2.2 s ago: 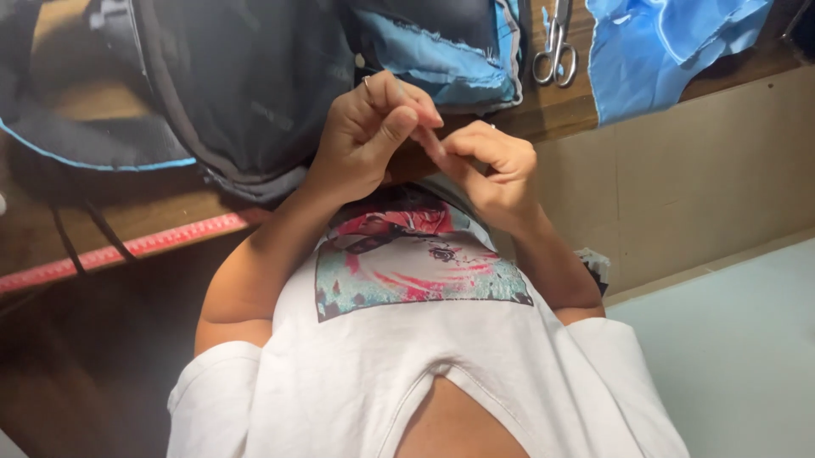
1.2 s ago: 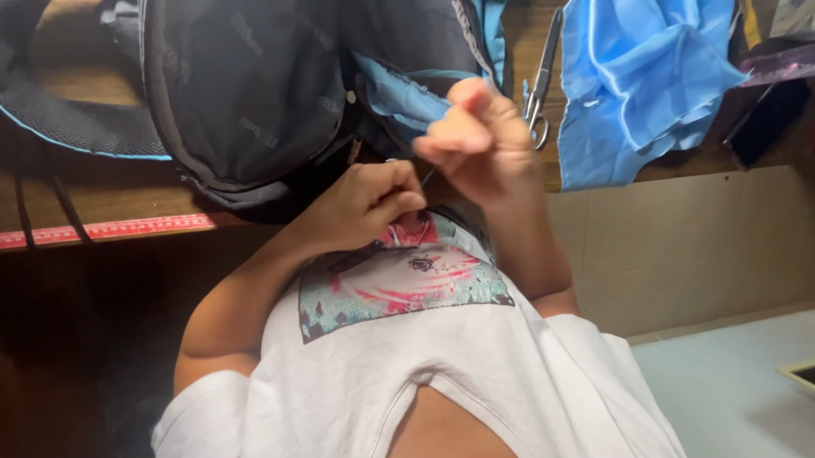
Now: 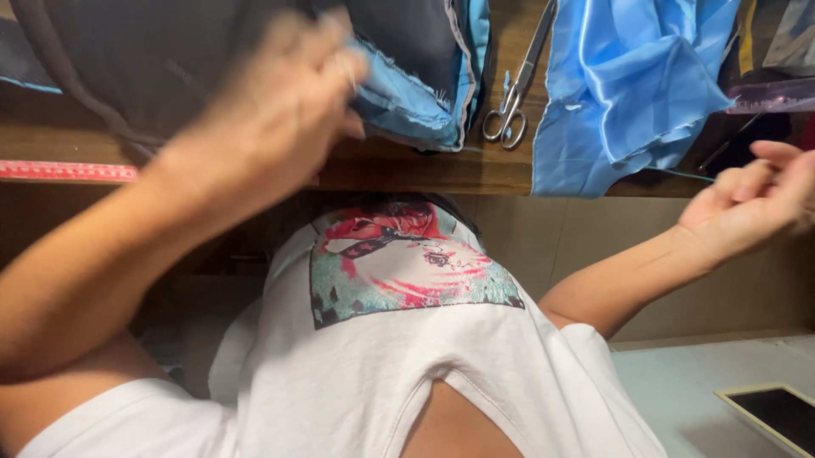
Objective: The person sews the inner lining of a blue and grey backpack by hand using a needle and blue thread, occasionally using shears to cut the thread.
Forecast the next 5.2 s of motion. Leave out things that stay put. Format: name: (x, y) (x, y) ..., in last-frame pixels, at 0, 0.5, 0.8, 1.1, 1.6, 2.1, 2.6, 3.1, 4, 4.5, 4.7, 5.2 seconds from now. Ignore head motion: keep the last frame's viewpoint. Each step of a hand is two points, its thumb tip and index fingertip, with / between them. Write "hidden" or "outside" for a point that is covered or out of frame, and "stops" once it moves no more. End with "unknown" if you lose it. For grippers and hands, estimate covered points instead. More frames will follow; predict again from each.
blue and grey backpack: (242, 64) (276, 55) (251, 44) (235, 32) outside outside outside outside outside (251, 15) stops
needle with blue thread: (681, 176) hidden hidden hidden hidden hidden hidden hidden hidden (399, 127) (404, 121) (404, 121)
right hand: (812, 154)/(763, 153) (414, 119)/(430, 88) (424, 119)/(434, 94) (424, 107)/(432, 95) (418, 104)/(427, 73) (426, 89)/(424, 82) (403, 94)/(411, 87) (418, 98)/(420, 99) (423, 105)/(424, 89) (409, 125)/(415, 132) stops

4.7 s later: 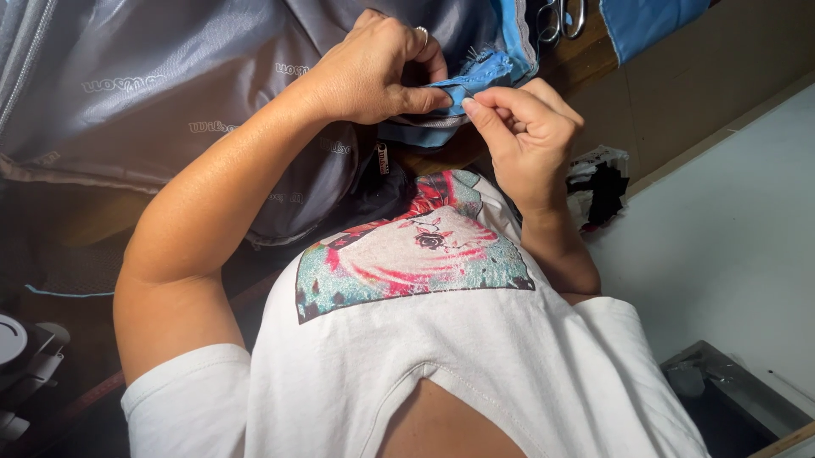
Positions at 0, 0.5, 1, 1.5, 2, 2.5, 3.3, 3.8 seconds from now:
left hand: (447, 106)/(434, 91) (442, 109)/(434, 89) (452, 114)/(445, 93) stops
right hand: (469, 95)/(476, 100) (465, 95)/(471, 100) (464, 103)/(472, 109) (461, 101)/(468, 106) (466, 97)/(472, 102) (462, 100)/(470, 106) (463, 104)/(466, 107) (452, 114)/(466, 98)

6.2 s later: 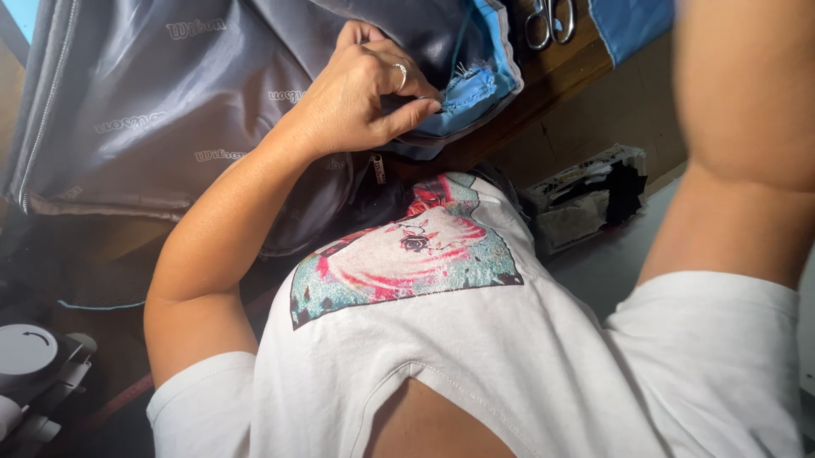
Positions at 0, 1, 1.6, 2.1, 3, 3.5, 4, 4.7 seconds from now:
needle with blue thread: hidden (446, 106) (189, 211) (438, 121) (491, 84) hidden hidden (411, 149)
left hand: (438, 109)/(438, 106) (438, 105)/(429, 104) (436, 107)/(435, 99) (440, 109)/(430, 109) (437, 112)/(435, 107) (434, 104)/(428, 101) (427, 100)/(417, 112) (427, 101)/(425, 97)
right hand: (449, 48)/(448, 35) (449, 118)/(454, 103) (312, 229)/(278, 237) (437, 133)/(440, 128) (518, 67)/(521, 70) unknown

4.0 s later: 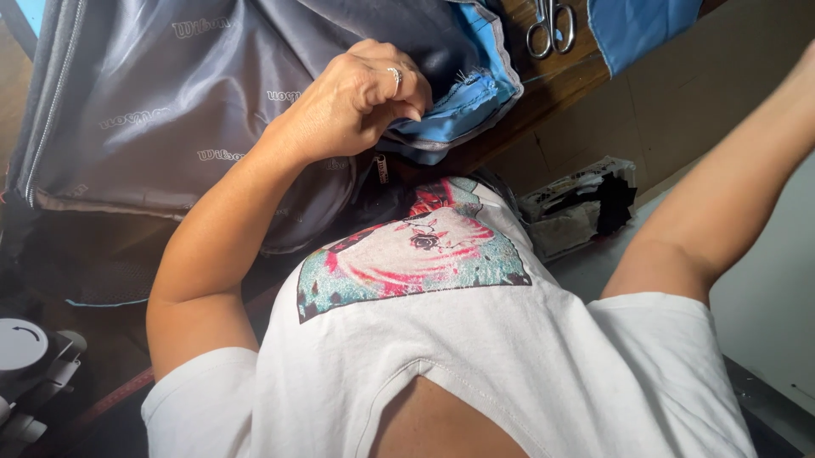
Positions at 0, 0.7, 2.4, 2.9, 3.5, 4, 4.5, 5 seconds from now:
needle with blue thread: hidden (408, 152) hidden hidden (458, 114) (443, 113) (441, 115) (435, 115)
left hand: (425, 103)/(415, 115) (425, 104)/(423, 101) (428, 98)/(416, 109) (420, 109)/(402, 123) (426, 116)/(407, 97) (422, 112)/(419, 99) (414, 106)/(416, 96) (432, 114)/(426, 98)
right hand: (799, 30)/(777, 20) (418, 157)/(415, 152) unknown

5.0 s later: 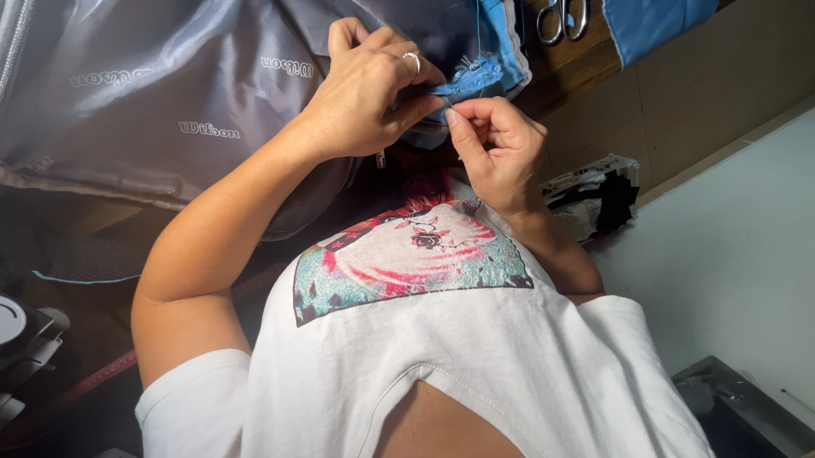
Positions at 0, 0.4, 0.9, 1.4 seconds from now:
needle with blue thread: (447, 106) (438, 87) (437, 91) (443, 93)
left hand: (443, 105)/(437, 88) (429, 90)/(432, 81) (433, 97)/(434, 85) (436, 99)/(437, 77)
right hand: (453, 114)/(455, 117) (443, 98)/(447, 104) stops

